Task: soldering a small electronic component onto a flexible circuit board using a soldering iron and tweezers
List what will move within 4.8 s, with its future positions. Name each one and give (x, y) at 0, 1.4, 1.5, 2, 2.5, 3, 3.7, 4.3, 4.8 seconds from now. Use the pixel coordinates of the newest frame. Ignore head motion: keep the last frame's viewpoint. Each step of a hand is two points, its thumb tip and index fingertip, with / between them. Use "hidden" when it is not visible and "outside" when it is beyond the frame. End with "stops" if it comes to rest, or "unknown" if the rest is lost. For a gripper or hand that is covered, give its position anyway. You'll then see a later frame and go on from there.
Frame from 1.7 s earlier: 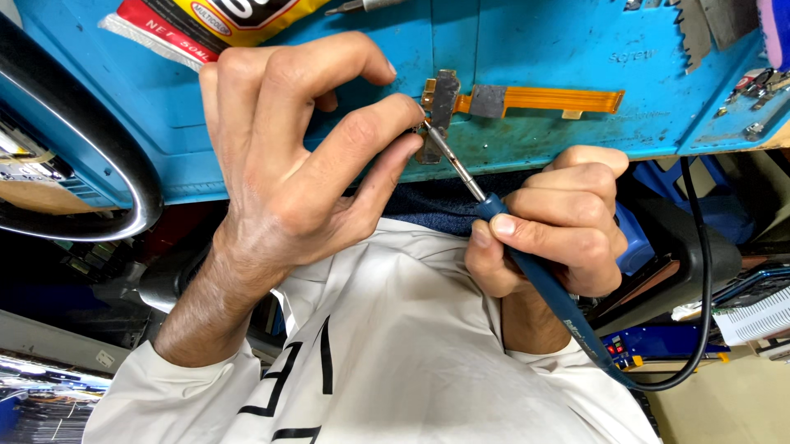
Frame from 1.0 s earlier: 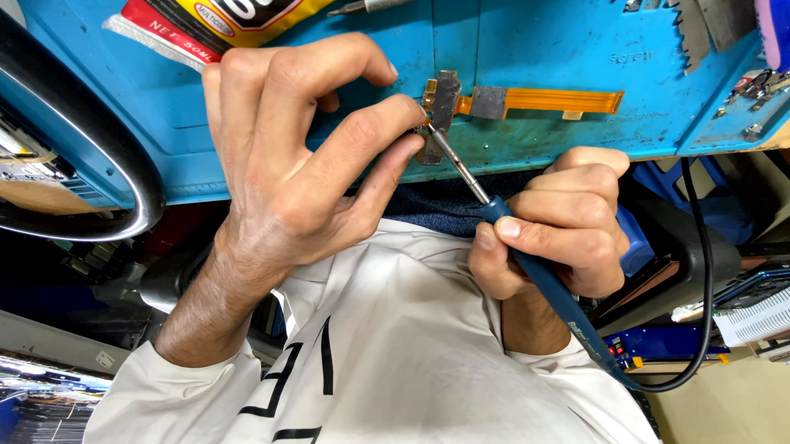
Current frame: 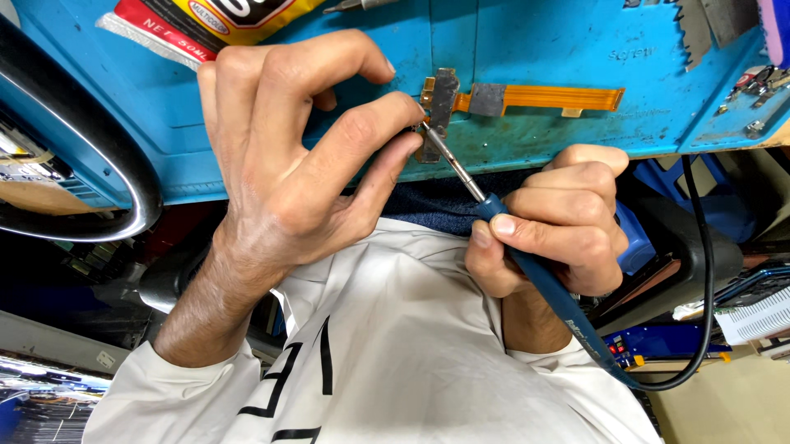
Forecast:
blue-handled soldering iron: (525, 259) (525, 260) (525, 260) (524, 260) (523, 260) (525, 260) (626, 276) stops
right hand: (481, 225)/(505, 225) (483, 227)/(509, 227) (484, 225)/(510, 226) (481, 226)/(507, 226) (481, 225)/(505, 225) (481, 225)/(507, 225) (596, 245)/(624, 244) (588, 245)/(614, 239) (594, 248)/(615, 241)

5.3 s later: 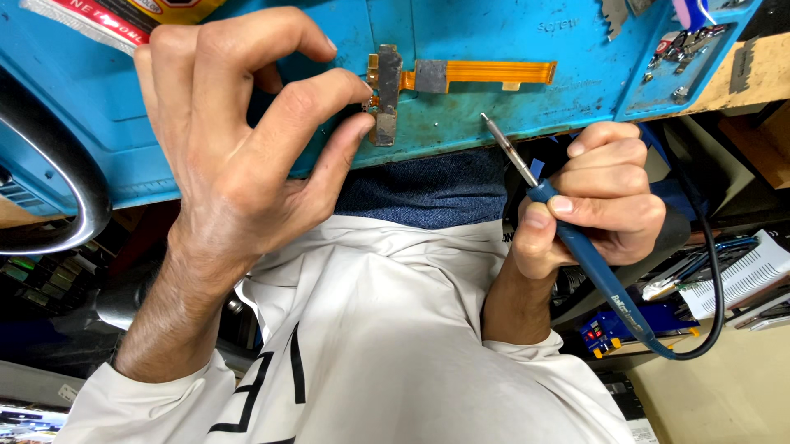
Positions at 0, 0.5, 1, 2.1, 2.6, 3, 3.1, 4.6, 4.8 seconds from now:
blue-handled soldering iron: (569, 237) (570, 238) (569, 238) (475, 236) stops
right hand: (538, 213)/(559, 206) (534, 212)/(556, 208) (537, 213)/(560, 208) (439, 208)/(468, 205) (437, 205)/(463, 202) stops

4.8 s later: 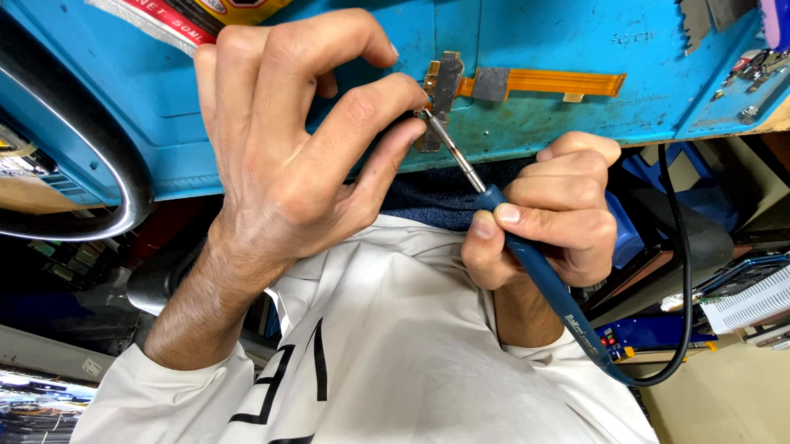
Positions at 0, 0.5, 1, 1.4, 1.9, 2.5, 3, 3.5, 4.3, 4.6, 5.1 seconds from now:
blue-handled soldering iron: (521, 249) (522, 249) (522, 249) (523, 248) (525, 250) (523, 247) (525, 249) (520, 248) (573, 272) (568, 279) (584, 283)
right hand: (484, 220)/(509, 216) (486, 221)/(512, 216) (485, 219)/(512, 217) (484, 218)/(511, 216) (488, 219)/(511, 215) (487, 218)/(514, 216) (489, 222)/(515, 216) (484, 219)/(512, 217) (546, 240)/(574, 237) (542, 243)/(576, 238) (545, 249)/(577, 244)

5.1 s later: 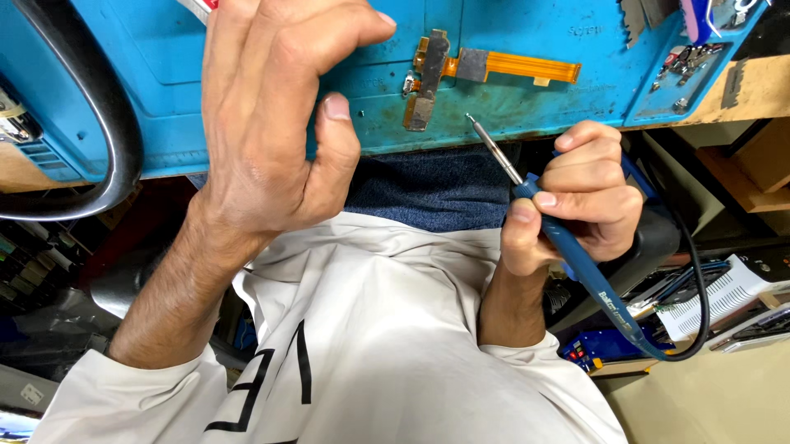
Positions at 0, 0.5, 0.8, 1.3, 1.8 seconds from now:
blue-handled soldering iron: (562, 237) (562, 238) (560, 237) (571, 235) (578, 240)
left hand: (330, 90)/(372, 30) (337, 92)/(375, 33) (340, 90)/(380, 35) (343, 94)/(382, 37) (344, 104)/(385, 47)
right hand: (527, 206)/(553, 206) (525, 206)/(548, 205) (523, 206)/(544, 204) (529, 198)/(550, 200) (545, 203)/(566, 203)

